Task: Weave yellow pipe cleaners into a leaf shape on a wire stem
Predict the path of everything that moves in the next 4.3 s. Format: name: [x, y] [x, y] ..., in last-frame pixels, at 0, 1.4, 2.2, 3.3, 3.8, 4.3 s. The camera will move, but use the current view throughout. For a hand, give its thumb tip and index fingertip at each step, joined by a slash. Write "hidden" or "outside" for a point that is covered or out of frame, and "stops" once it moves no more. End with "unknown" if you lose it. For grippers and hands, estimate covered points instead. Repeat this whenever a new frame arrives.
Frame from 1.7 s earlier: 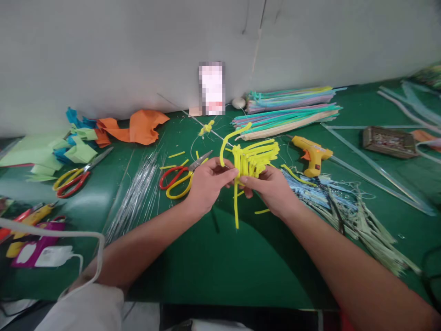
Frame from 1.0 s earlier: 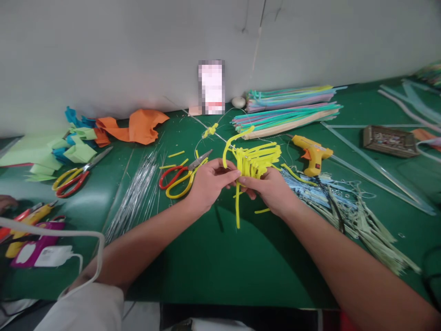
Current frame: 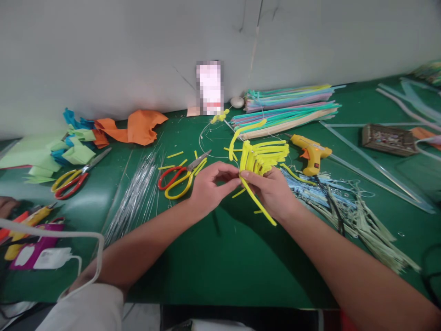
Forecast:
left hand: [244, 181]/[239, 174] [237, 175]/[238, 176] [238, 172]/[234, 173] [243, 182]/[241, 177] [244, 183]/[244, 179] [246, 183]/[242, 183]
right hand: [240, 172]/[244, 181] [237, 173]/[246, 189] [237, 178]/[241, 185] [242, 169]/[245, 170] [243, 169]/[243, 168] [240, 172]/[242, 168]

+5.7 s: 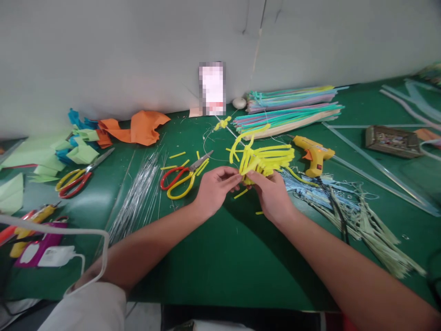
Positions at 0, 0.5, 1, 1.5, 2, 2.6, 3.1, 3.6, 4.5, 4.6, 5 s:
yellow pipe cleaner leaf on wire stem: [262, 159] [262, 158] [252, 160] [266, 152] [273, 153] [275, 151] [267, 153] [264, 154] [272, 153] [272, 152] [264, 156]
scissors with red and yellow handles: [185, 177] [185, 177] [185, 177] [185, 177] [189, 174] [189, 163] [194, 167] [183, 164] [202, 175] [203, 175] [209, 183]
left hand: [244, 175]/[239, 178] [241, 174]/[240, 174] [235, 167]/[233, 167] [223, 166]/[223, 165] [180, 186]/[180, 180] [187, 174]/[179, 164] [199, 180]/[183, 159] [183, 155]/[194, 169] [204, 187]/[194, 168] [205, 189]/[195, 169] [209, 195]/[202, 174]
right hand: [244, 172]/[244, 175] [243, 173]/[244, 178] [236, 179]/[237, 181] [245, 170]/[249, 174] [247, 167]/[249, 169] [250, 164]/[252, 165] [244, 168]/[244, 171] [243, 170]/[238, 171] [248, 166]/[246, 169] [247, 166]/[245, 169] [240, 178]/[237, 181]

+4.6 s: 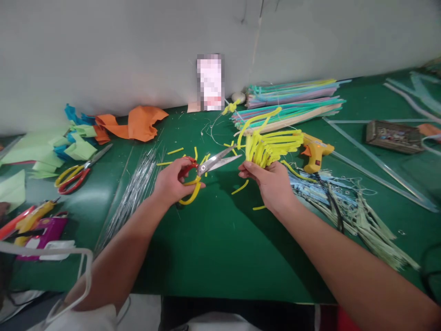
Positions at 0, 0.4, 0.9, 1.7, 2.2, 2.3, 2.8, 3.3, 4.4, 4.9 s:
yellow pipe cleaner leaf on wire stem: [269, 147] [261, 151] [254, 153] [252, 154] [252, 155] [251, 154] [267, 150] [272, 153] [244, 175] [232, 173]
scissors with red and yellow handles: [199, 171] [206, 178] [202, 180] [201, 183] [201, 183] [203, 184] [186, 161] [186, 162] [178, 167] [178, 167]
left hand: [202, 184]/[192, 165] [206, 191]/[199, 170] [197, 184]/[196, 174] [200, 185]/[198, 180] [200, 185]/[198, 184] [202, 186]/[197, 183] [183, 170]/[177, 162] [182, 170]/[180, 161] [229, 172]/[228, 176] [218, 165]/[219, 167]
right hand: [244, 162]/[243, 165] [237, 173]/[234, 176] [234, 175]/[233, 176] [233, 175]/[234, 176] [233, 174]/[233, 176] [233, 174]/[234, 177] [242, 164]/[242, 166] [243, 165]/[243, 166] [263, 148]/[257, 152] [253, 158]/[255, 160]

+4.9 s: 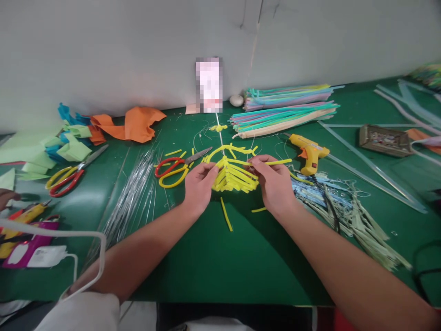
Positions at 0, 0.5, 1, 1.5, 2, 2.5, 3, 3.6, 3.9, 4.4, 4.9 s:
yellow pipe cleaner leaf on wire stem: [232, 176] [222, 169] [222, 169] [223, 170] [222, 177] [220, 176] [219, 178] [220, 171] [225, 157] [225, 155] [226, 153]
left hand: [217, 168]/[218, 169] [208, 162]/[210, 159] [210, 163]/[210, 159] [211, 162]/[211, 158] [217, 163]/[215, 164] [214, 160]/[212, 162] [216, 161]/[214, 163] [202, 148]/[211, 151] [240, 181]/[235, 177] [240, 182]/[232, 179] [234, 178]/[228, 181]
right hand: [252, 160]/[254, 162] [241, 168]/[242, 167] [240, 168]/[244, 166] [241, 167]/[244, 167] [240, 170]/[242, 171] [243, 169]/[238, 170] [237, 175]/[235, 171] [236, 173]/[238, 175] [240, 167]/[244, 169] [236, 172]/[238, 173] [237, 171]/[237, 173]

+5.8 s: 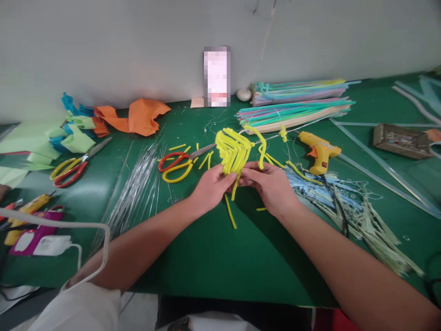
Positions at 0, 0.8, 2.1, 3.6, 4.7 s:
left hand: [240, 174]/[236, 178] [240, 175]/[235, 179] [240, 175]/[231, 181] [245, 182]/[239, 180] [244, 178]/[240, 180]
right hand: [241, 170]/[243, 168] [241, 170]/[243, 171] [237, 174]/[242, 177] [239, 175]/[247, 177] [238, 175]/[247, 174]

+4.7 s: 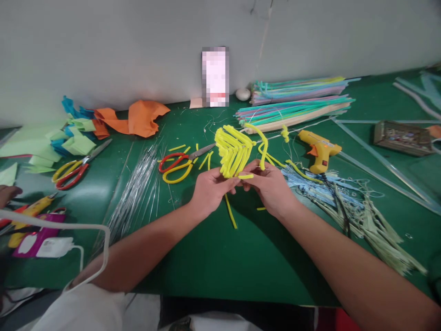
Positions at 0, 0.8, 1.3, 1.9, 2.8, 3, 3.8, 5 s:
yellow pipe cleaner leaf on wire stem: [234, 150] [234, 149] [235, 150] [235, 150] [239, 159] [233, 159] [236, 148] [246, 144]
scissors with red and yellow handles: [183, 163] [183, 163] [183, 163] [183, 163] [183, 163] [183, 163] [187, 161] [218, 169]
left hand: [243, 178]/[240, 179] [243, 179]/[240, 177] [243, 179]/[240, 177] [242, 179]/[238, 179] [229, 164]/[233, 171] [231, 164]/[230, 166] [201, 176]/[200, 169] [223, 185]/[210, 163]
right hand: [238, 175]/[246, 174] [241, 171]/[243, 171] [240, 173]/[246, 176] [238, 174]/[245, 177] [239, 175]/[241, 173] [236, 178]/[238, 178] [250, 164]/[254, 166] [261, 156]/[263, 160]

